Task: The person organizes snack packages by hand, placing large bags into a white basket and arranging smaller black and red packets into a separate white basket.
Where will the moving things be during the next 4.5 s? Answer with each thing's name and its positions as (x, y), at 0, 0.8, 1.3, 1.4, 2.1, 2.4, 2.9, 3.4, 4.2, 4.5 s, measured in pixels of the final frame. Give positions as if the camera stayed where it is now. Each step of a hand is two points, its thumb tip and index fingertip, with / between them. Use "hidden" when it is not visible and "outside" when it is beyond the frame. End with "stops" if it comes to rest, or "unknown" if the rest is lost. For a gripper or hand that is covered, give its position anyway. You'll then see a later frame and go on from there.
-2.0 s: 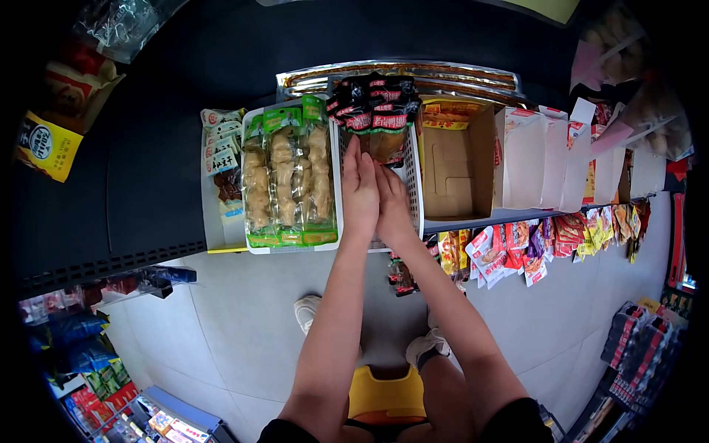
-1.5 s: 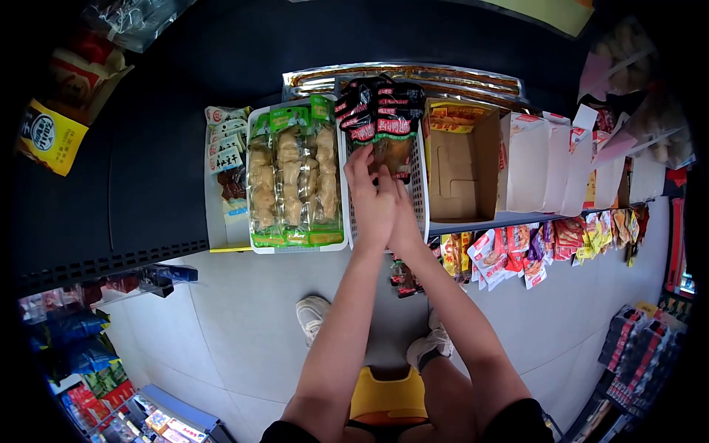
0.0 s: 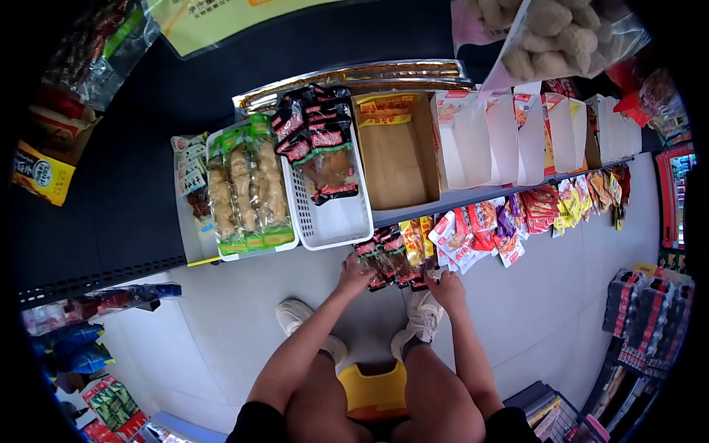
black and red snack packet: hidden hidden hidden hidden (361, 283) (361, 283) (358, 285) (356, 299) (346, 303) (309, 262)
pile of black and red snack packets: (385, 259) (375, 265) (346, 276) stops
bunch of yellow snack packets: (418, 239) (418, 239) (418, 239) (418, 239) (396, 240) (398, 241) (394, 245) stops
left hand: (377, 269)/(352, 249) (372, 262)/(363, 252) (341, 275)/(335, 265) (343, 275)/(332, 264) (326, 265)/(304, 251) (343, 275)/(333, 266) (360, 290)/(350, 287) (358, 305)/(355, 302) (349, 289)/(356, 265) (295, 255)/(313, 237)
right hand: (424, 275)/(442, 276) (396, 273)/(412, 253) (379, 288)/(394, 276) (383, 279)/(396, 273) (384, 267)/(389, 240) (402, 267)/(399, 243) (371, 284)/(376, 276) (369, 299)/(370, 293) (369, 301)/(378, 287) (339, 258)/(348, 244)

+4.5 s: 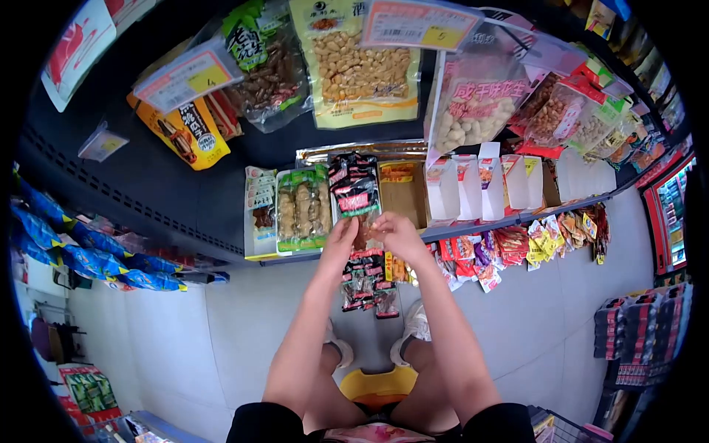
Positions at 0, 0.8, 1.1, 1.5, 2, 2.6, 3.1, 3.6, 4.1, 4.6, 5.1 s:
left hand: (355, 219)/(360, 219) (350, 207)/(354, 211) (364, 202)/(361, 204) (365, 206)/(355, 201) (366, 210)/(356, 203) (364, 211)/(357, 202) (364, 216)/(355, 205) (362, 211)/(348, 202) stops
right hand: (371, 231)/(375, 225) (368, 209)/(368, 204) (374, 203)/(375, 201) (373, 198)/(375, 195) (375, 200)/(378, 195) (372, 205)/(371, 203) (364, 230)/(364, 232) (361, 225)/(362, 227) (358, 230)/(356, 222) (358, 227)/(357, 220) (363, 226)/(361, 224)

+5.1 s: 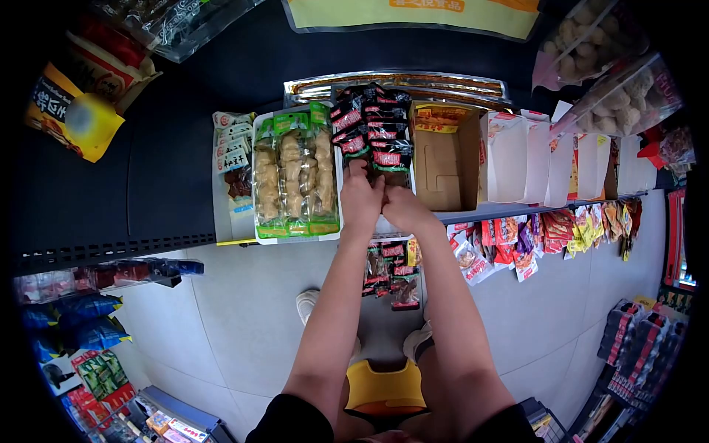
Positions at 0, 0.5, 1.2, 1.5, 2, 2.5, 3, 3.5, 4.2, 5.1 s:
black and red snack packet: (390, 186) (386, 201) stops
black and red snack packet: (404, 288) (404, 288) (405, 287) (404, 288) (403, 292) (394, 305) (392, 297) (381, 143) (374, 183) (367, 188)
left hand: (381, 175)/(363, 162) (392, 164)/(384, 165) (402, 292)/(388, 266) (401, 294)/(385, 270) (401, 299)/(385, 274) (397, 307)/(388, 296) (396, 310)/(384, 280) (388, 155)/(363, 128) (370, 187)/(349, 168) (359, 184)/(343, 170)
right hand: (385, 202)/(380, 197) (421, 180)/(416, 175) (412, 285)/(430, 270) (407, 288)/(419, 271) (405, 291)/(413, 281) (401, 304)/(405, 295) (403, 305)/(407, 291) (386, 155)/(404, 147) (371, 182)/(388, 180) (364, 177)/(385, 176)

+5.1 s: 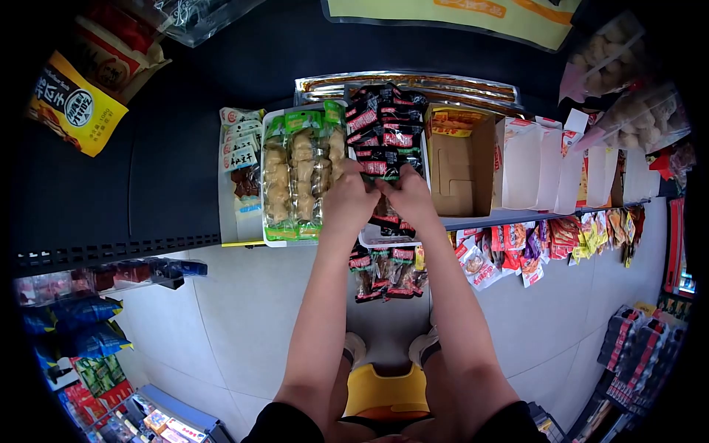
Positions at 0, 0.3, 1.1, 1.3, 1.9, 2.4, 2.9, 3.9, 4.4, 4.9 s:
black and red snack packet: (399, 210) (399, 210) (404, 193) (404, 190) (406, 172) (411, 177) stops
black and red snack packet: (401, 274) (401, 274) (401, 274) (401, 274) (401, 274) (401, 274) (401, 274) (402, 273) (402, 278) (394, 293)
left hand: (374, 187)/(357, 172) (387, 206)/(385, 200) (406, 217)/(388, 201) (411, 216)/(391, 198) (409, 206)/(391, 192) (413, 199)/(399, 192) (405, 196)/(397, 196) (394, 283)/(387, 265) (398, 283)/(386, 266) (395, 295)/(388, 282)
right hand: (379, 179)/(400, 179) (385, 182)/(401, 181) (414, 170)/(410, 149) (415, 170)/(410, 156) (423, 140)/(420, 132) (447, 140)/(446, 127) (442, 178)/(437, 179) (409, 290)/(413, 281) (408, 289)/(413, 277) (398, 305)/(398, 296)

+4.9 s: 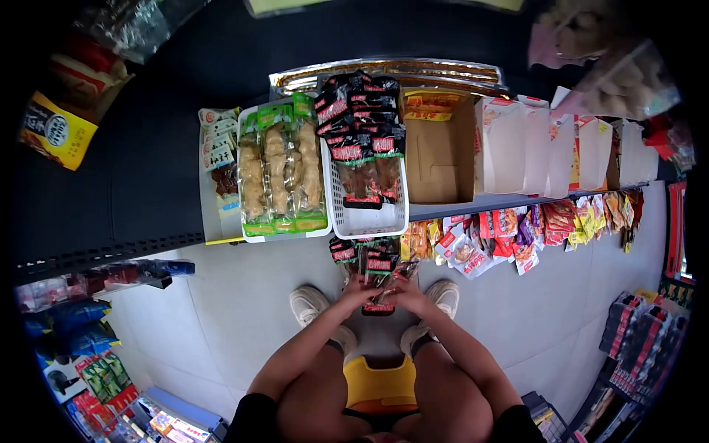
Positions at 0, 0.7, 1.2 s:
black and red snack packet: (379, 285) (387, 294) (395, 135)
left hand: (381, 286)/(374, 273) (388, 309)/(391, 286) (424, 141)/(393, 109)
right hand: (384, 296)/(384, 288) (397, 314)/(397, 303) (427, 90)/(405, 90)

